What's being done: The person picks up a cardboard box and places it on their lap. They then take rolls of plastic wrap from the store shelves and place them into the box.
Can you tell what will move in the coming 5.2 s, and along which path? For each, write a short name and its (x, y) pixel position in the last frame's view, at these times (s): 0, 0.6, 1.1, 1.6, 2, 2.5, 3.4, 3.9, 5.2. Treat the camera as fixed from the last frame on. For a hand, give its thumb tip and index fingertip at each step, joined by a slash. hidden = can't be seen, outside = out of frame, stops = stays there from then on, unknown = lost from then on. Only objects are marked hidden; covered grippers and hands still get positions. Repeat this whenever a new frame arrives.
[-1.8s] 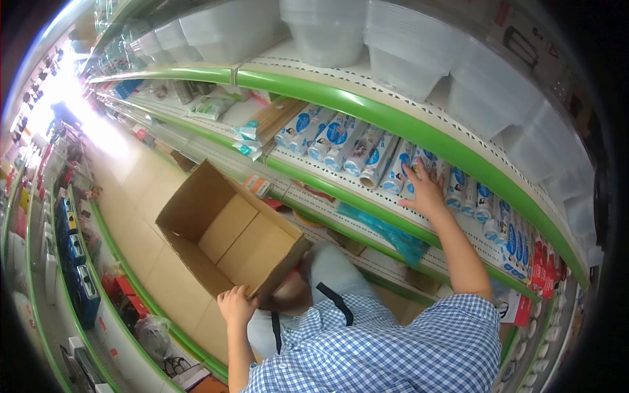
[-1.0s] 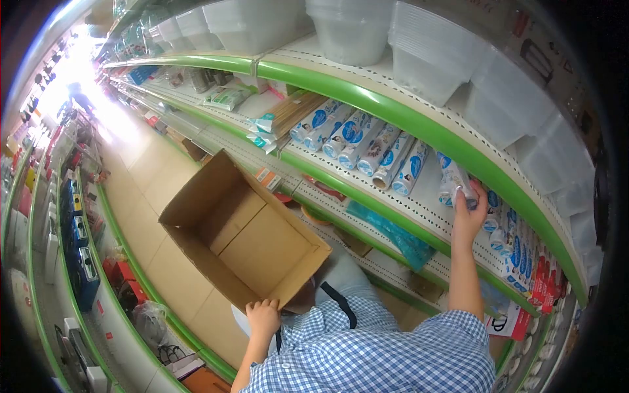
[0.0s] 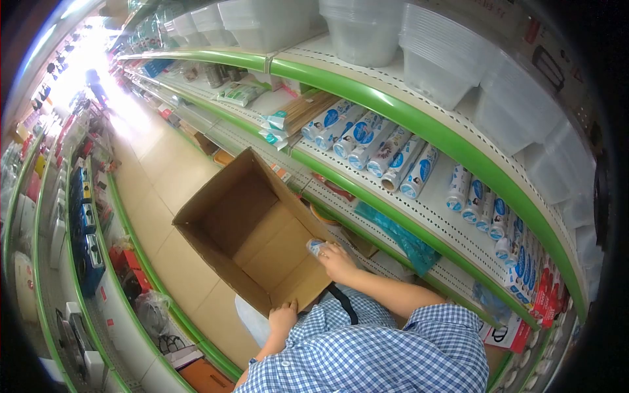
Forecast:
white and blue plastic wrap roll: (458, 188) (460, 186) (472, 187) (322, 263) (306, 274) (306, 266) stops
white and blue plastic wrap roll: hidden hidden hidden (442, 177) (442, 177) (442, 177) (422, 189) (290, 277) (287, 282)
left hand: (292, 310)/(294, 300) (294, 311)/(294, 303) (293, 311)/(293, 303) (295, 312)/(294, 304) (294, 311)/(295, 301) (295, 312)/(295, 302) (305, 299)/(300, 290) (286, 273)/(292, 268) (288, 287)/(283, 283)
right hand: (327, 266)/(320, 257) (442, 199)/(457, 179) (473, 190)/(487, 183) (352, 294)/(342, 263) (316, 289)/(313, 272) (345, 248)/(347, 237) (413, 234)/(434, 210) (317, 313)/(304, 291) (343, 263)/(345, 250)

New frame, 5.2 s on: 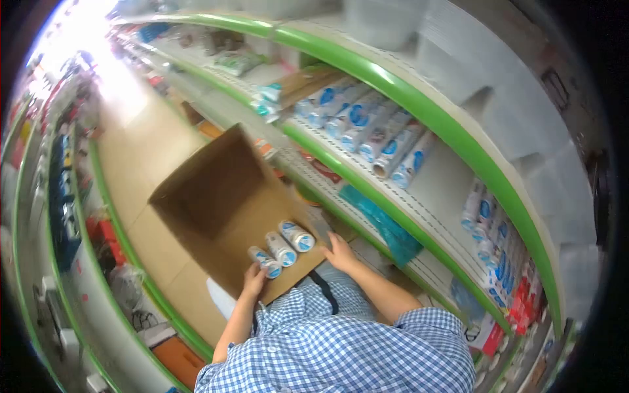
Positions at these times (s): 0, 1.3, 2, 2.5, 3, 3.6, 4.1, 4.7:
white and blue plastic wrap roll: (473, 204) (348, 219) (252, 261) (250, 262) (254, 265) (254, 278) (254, 288) hidden
white and blue plastic wrap roll: hidden (486, 215) (486, 215) (484, 215) (442, 191) (272, 241) (252, 259) (254, 252)
left hand: (266, 267)/(260, 262) (260, 258)/(258, 251) (257, 275)/(244, 253) (258, 276)/(251, 264) (269, 268)/(254, 251) (273, 258)/(248, 239) (249, 260)/(239, 253) (270, 260)/(253, 246)
right hand: (324, 247)/(327, 233) (368, 254)/(370, 227) (395, 228)/(398, 215) (472, 225)/(491, 210) (434, 223)/(448, 209) (298, 293)/(291, 269) (299, 299)/(296, 283) (299, 297)/(294, 283)

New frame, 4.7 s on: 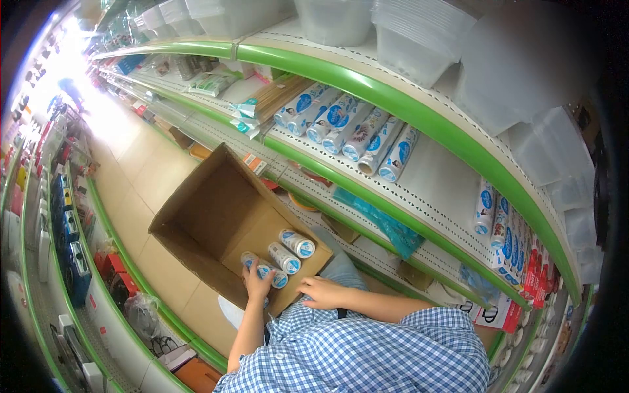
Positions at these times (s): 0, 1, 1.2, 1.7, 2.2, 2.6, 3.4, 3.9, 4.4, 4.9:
white and blue plastic wrap roll: (274, 275) (274, 275) (274, 275) (274, 275) (274, 275) (274, 275) (270, 271) (269, 273) (265, 273) (256, 252)
white and blue plastic wrap roll: hidden (248, 278) (249, 279) (250, 282) (253, 282) (242, 276) (409, 187) (433, 176) stops
white and blue plastic wrap roll: (257, 266) (333, 232) (397, 182) (420, 168) stops
left hand: (274, 272)/(255, 260) (280, 286)/(271, 266) (273, 295)/(261, 280) (275, 301)/(266, 286) (270, 297)/(260, 284) (247, 277)/(236, 265) (290, 284)/(282, 264) (282, 289)/(274, 274) (273, 282)/(261, 274) (256, 275)/(244, 268)
right hand: (304, 305)/(298, 292) (330, 267)/(328, 237) (385, 209)/(398, 188) (414, 176)/(424, 169) (381, 220)/(385, 208) (308, 274)/(305, 269) (407, 199)/(407, 185) (431, 176)/(437, 176) (417, 195)/(428, 185) (294, 283)/(293, 272)

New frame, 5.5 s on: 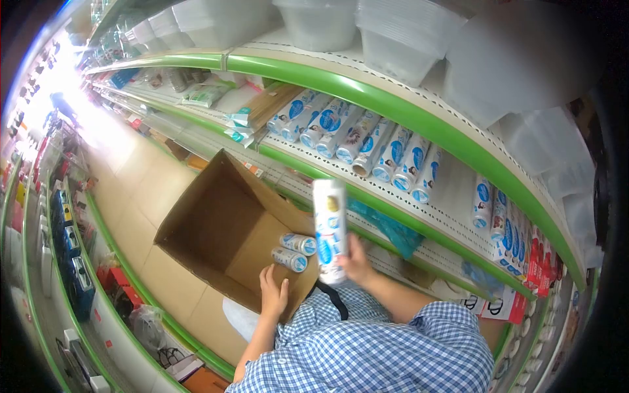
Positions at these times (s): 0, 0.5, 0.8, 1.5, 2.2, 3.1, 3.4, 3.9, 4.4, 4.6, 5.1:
white and blue plastic wrap roll: (298, 244) (298, 244) (298, 244) (298, 244) (298, 244) (298, 244) (298, 244) (298, 244) (291, 269) (287, 268) (272, 263)
white and blue plastic wrap roll: (289, 259) (289, 259) (289, 259) (289, 259) (289, 259) (265, 278) (257, 265) (370, 206) (467, 201) stops
white and blue plastic wrap roll: (330, 231) (454, 189) (443, 188) stops
left hand: (286, 282)/(272, 266) (292, 301)/(276, 287) (299, 311)/(286, 285) (282, 318)/(271, 293) (272, 329)/(262, 301) (270, 281)/(258, 277) (277, 295)/(249, 279) (291, 282)/(283, 261) (301, 285)/(293, 268) (296, 283)/(283, 267) (267, 280)/(259, 266)
right hand: (333, 258)/(335, 232) (458, 184)/(459, 182) (440, 193)/(445, 190) (321, 253)/(321, 233) (308, 275)/(314, 271) (316, 269)/(314, 254) (293, 287)/(287, 270) (376, 235)/(382, 207) (462, 203)/(476, 195) (453, 204)/(469, 193) (375, 245)/(374, 232)

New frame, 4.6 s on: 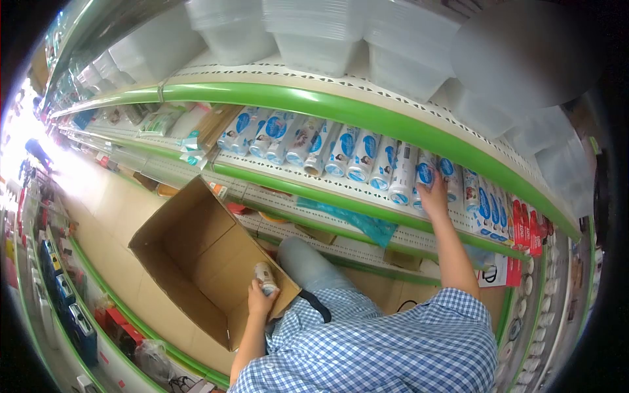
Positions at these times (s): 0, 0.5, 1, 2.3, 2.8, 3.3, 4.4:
white and blue plastic wrap roll: (265, 279) (248, 277) (283, 237) (441, 177) stops
plastic wrap roll with open cardboard core: (322, 147) (322, 147) (322, 147) (322, 147) (321, 142) (367, 140) (258, 283)
left hand: (277, 292)/(261, 278) (246, 294)/(236, 282) (282, 302)/(272, 286) (263, 310)/(258, 303) (263, 310)/(258, 305) (263, 310)/(257, 303) (287, 309)/(280, 289)
right hand: (417, 184)/(433, 170) (337, 243)/(333, 230) (292, 261)/(293, 230) (352, 170)/(354, 146) (312, 171)/(311, 146) (379, 148)/(374, 132) (279, 295)/(276, 289)

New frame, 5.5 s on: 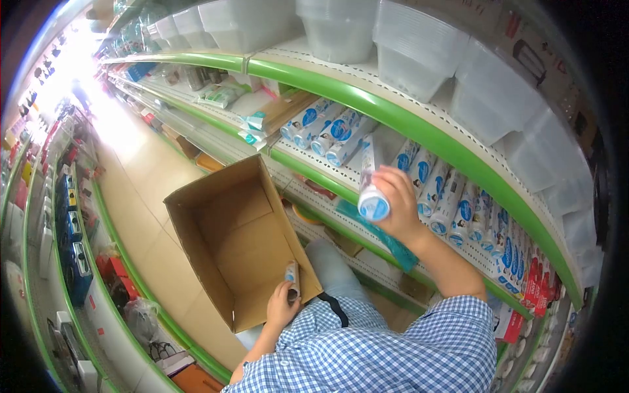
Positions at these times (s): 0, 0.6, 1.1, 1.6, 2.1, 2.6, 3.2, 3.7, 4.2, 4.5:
white patterned plastic wrap roll: (371, 182) (291, 292) (278, 285) (281, 288) (280, 289) (279, 288) (277, 279) stops
white and blue plastic wrap roll: (350, 140) (350, 140) (350, 140) (350, 140) (359, 143) (329, 218) (260, 307) (264, 286) stops
left hand: (298, 299)/(291, 283) (262, 292)/(256, 283) (282, 300)/(274, 286) (291, 302)/(285, 291) (291, 302)/(285, 291) (291, 302)/(285, 290) (251, 313)/(241, 297) (279, 300)/(275, 291) (297, 301)/(290, 289) (299, 302)/(290, 292)
right hand: (366, 207)/(373, 181) (297, 309)/(285, 283) (286, 304)/(275, 293) (336, 176)/(330, 160) (351, 168)/(346, 147) (353, 273)/(397, 233) (272, 324)/(255, 306) (283, 310)/(276, 300) (297, 291)/(291, 286) (298, 291)/(292, 288)

